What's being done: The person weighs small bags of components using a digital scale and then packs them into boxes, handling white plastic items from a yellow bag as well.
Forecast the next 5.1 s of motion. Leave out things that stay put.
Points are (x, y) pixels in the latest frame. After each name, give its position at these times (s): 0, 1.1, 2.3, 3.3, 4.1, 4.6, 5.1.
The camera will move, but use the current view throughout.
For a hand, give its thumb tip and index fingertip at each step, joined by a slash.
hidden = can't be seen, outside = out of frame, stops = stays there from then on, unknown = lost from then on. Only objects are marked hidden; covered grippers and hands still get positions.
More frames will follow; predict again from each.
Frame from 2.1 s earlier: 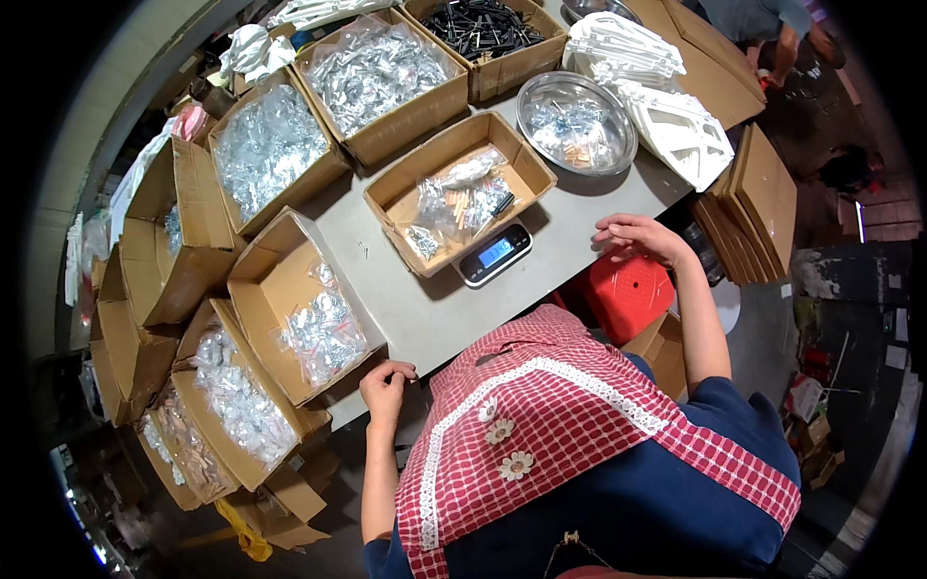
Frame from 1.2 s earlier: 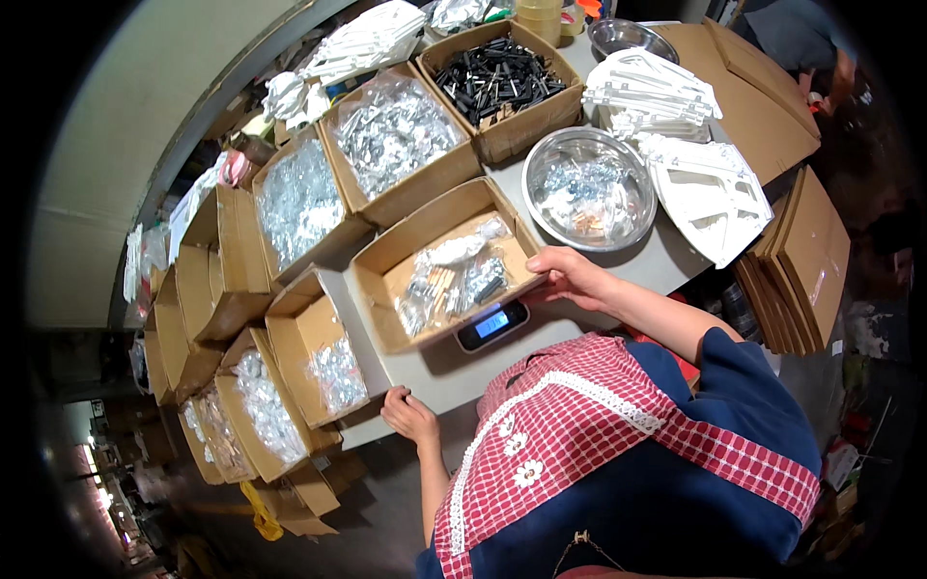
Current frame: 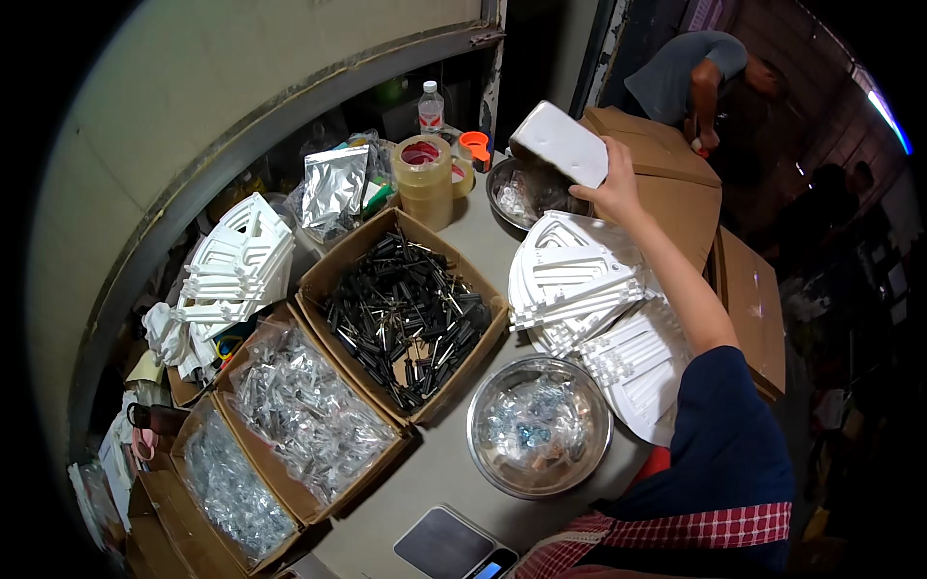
small cardboard tray: (559, 148) (416, 543) (433, 550) stops
bunch of clear screw bags: hidden hidden outside (175, 515) outside (432, 555) (432, 555)
left hand: outside outside outside (171, 512)/(167, 508) outside (246, 469)/(243, 473) (207, 445)/(214, 444)
right hand: (576, 187)/(601, 140) (498, 517)/(485, 504) (547, 539)/(558, 523) (530, 566)/(543, 550) (516, 564)/(518, 554) (564, 510)/(559, 508) (562, 514)/(550, 513)

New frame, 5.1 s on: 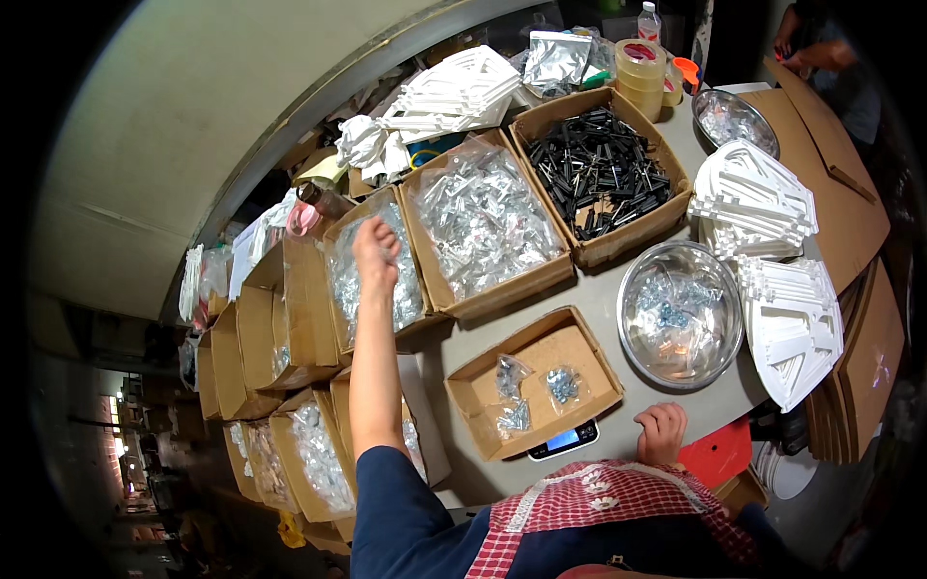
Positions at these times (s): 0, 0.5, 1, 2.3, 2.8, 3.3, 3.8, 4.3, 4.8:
clear bags of metal fittings: (382, 255) (461, 223) (561, 384) stops
black-handled screwdriver: hidden hidden hidden (537, 387) (526, 402) stops
bunch of dowel and fitting bags: hidden hidden hidden hidden hidden hidden (405, 384) (311, 444) (321, 446)
left hand: (378, 217)/(384, 220) (468, 194)/(469, 195) (591, 290)/(594, 286) (536, 396)/(541, 387) (464, 401)/(470, 392) (378, 417)/(365, 406) (385, 387)/(388, 390) (316, 424)/(327, 434) (296, 448)/(302, 444)
right hand: (650, 427)/(643, 417) (644, 435)/(640, 419) (641, 434)/(635, 422) (710, 388)/(704, 381) (708, 315)/(706, 309) (635, 276)/(625, 256) (664, 366)/(649, 356) (652, 422)/(651, 402) (639, 417)/(644, 396)

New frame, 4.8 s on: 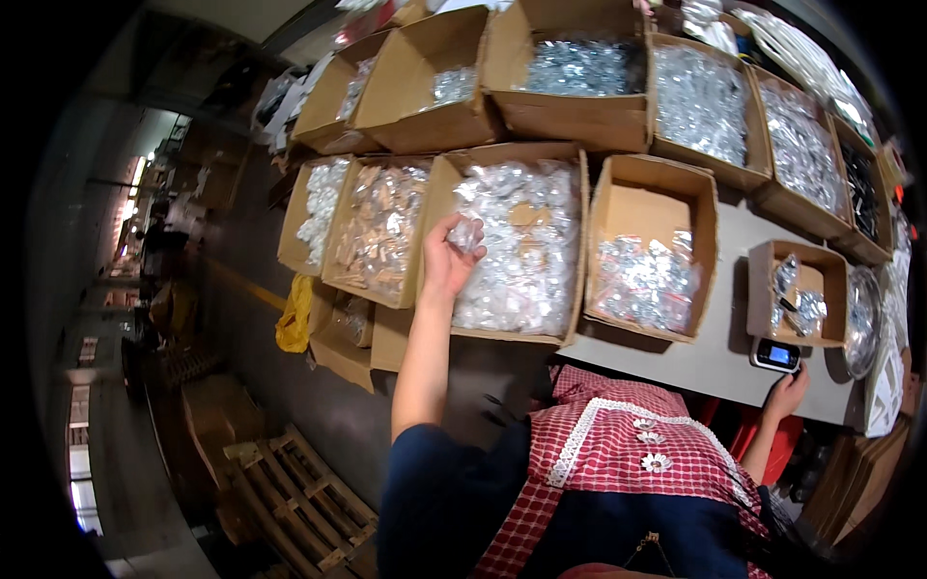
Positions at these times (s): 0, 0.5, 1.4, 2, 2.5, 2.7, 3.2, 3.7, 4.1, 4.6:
bunch of dowel and fitting bags: (465, 234) (365, 251) (321, 226) (478, 207) (790, 291) (803, 311) stops
left hand: (455, 218)/(465, 216) (367, 255)/(358, 252) (327, 220)/(325, 219) (471, 187)/(478, 190) (826, 259)/(821, 251) (781, 327)/(790, 326) (514, 396)/(517, 392) (419, 381)/(419, 378) (375, 356)/(375, 355) (420, 379)/(422, 372)
right hand: (792, 376)/(802, 361) (796, 370)/(806, 357) (774, 402)/(785, 399) (650, 414)/(649, 412) (603, 520)/(605, 521) (577, 514)/(576, 512) (687, 419)/(687, 414) (559, 426)/(558, 426) (509, 389)/(513, 384) (515, 468)/(515, 470)

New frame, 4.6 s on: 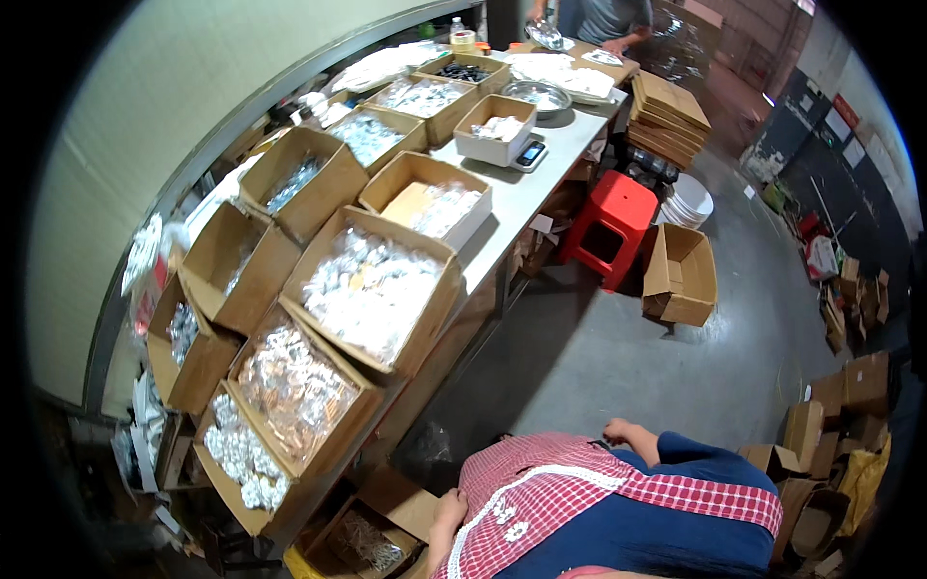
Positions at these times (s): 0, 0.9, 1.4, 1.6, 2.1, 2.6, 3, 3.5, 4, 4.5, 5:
small cardboard tray: (495, 130) (495, 130) (495, 130) (485, 127) (509, 51) (520, 16) (516, 16) (498, 56) (480, 131) stops
bunch of dowel and fitting bags: (498, 129) (498, 129) (498, 129) (493, 127) (510, 55) hidden hidden hidden hidden hidden hidden
left hand: (459, 496)/(454, 496) (520, 241)/(514, 240) (492, 188)/(474, 198) (472, 170)/(460, 185) (459, 104)/(452, 114) (443, 148)/(437, 156) (445, 156)/(432, 171) (442, 170)/(426, 191) (322, 249)/(313, 254) (175, 366)/(169, 368) (200, 352)/(196, 360)
right hand: (591, 438)/(594, 440) (592, 207)/(587, 211) (553, 131)/(550, 147) (520, 120)/(515, 140) (536, 59)/(522, 75) (524, 32)/(536, 21) (526, 37)/(530, 17) (524, 57)/(512, 63) (526, 113)/(521, 124) (558, 185)/(555, 177) (561, 190)/(561, 177)

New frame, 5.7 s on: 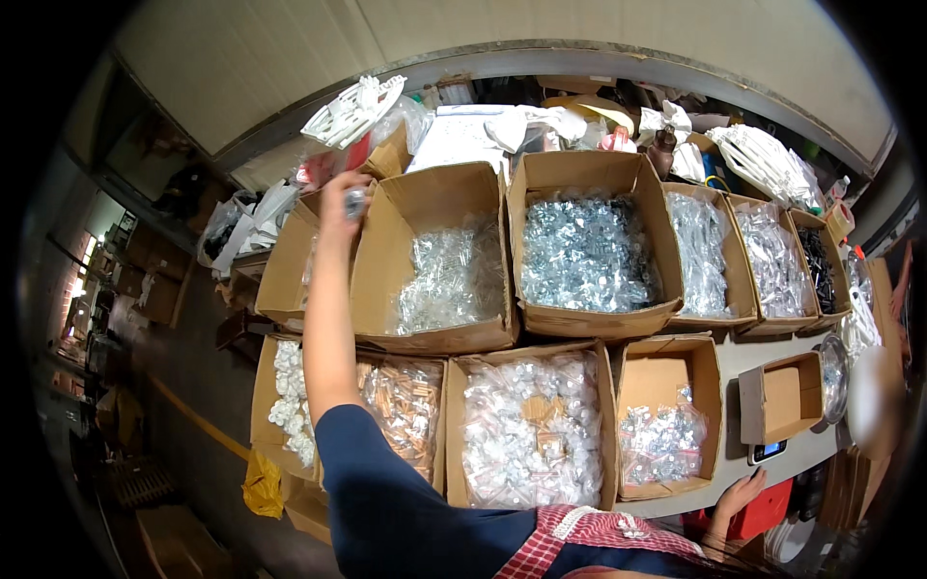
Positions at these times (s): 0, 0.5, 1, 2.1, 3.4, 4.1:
bunch of clear screw bags: (355, 203) (434, 253) (481, 190) (508, 204) (771, 408) (771, 408)
left hand: (355, 180)/(361, 176) (446, 249)/(435, 246) (501, 163)/(488, 170) (526, 179)/(507, 170) (712, 276)/(714, 266) (686, 253)/(685, 248)
right hand: (749, 477)/(762, 468) (747, 480)/(761, 471) (745, 481)/(759, 472) (744, 483)/(759, 473) (784, 470)/(787, 461) (793, 454)/(794, 448)

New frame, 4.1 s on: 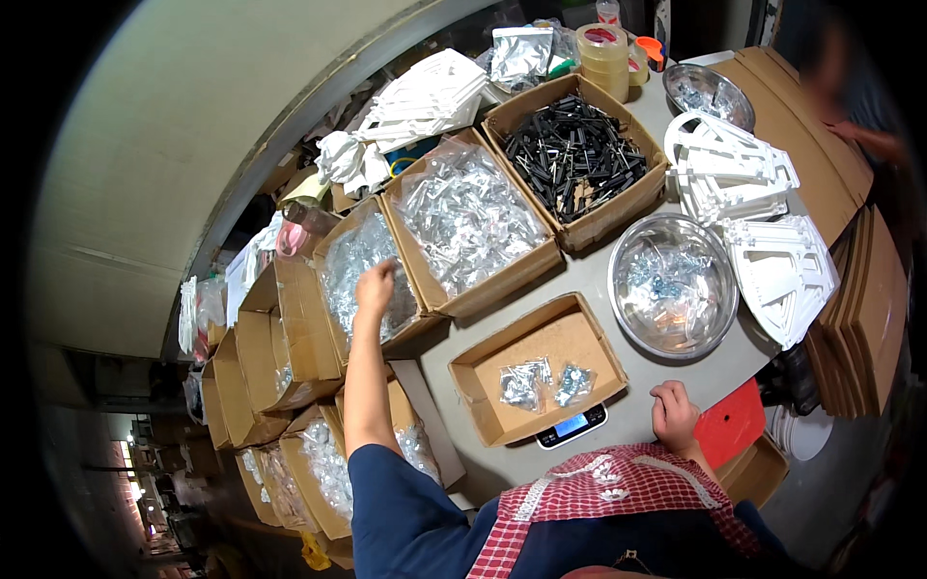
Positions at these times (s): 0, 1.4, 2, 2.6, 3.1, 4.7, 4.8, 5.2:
clear bags of metal fittings: (385, 281) (530, 380) stops
black-handled screwdriver: hidden hidden (535, 141) (547, 388) stops
bunch of dowel and fitting bags: hidden hidden hidden hidden (392, 438) (290, 486) (286, 486) (387, 449)
left hand: (387, 269)/(391, 261) (541, 178)/(547, 171) (533, 148)/(539, 141) (366, 354)/(370, 349) (380, 433)/(385, 427) (290, 481)/(291, 480) (285, 482)/(286, 481) (371, 436)/(379, 439)
right hand: (662, 400)/(657, 395) (659, 407)/(653, 400) (663, 402)/(658, 394) (666, 395)/(660, 388) (673, 386)/(670, 378) (664, 391)/(671, 374) (663, 392)/(671, 374) (644, 405)/(646, 394)

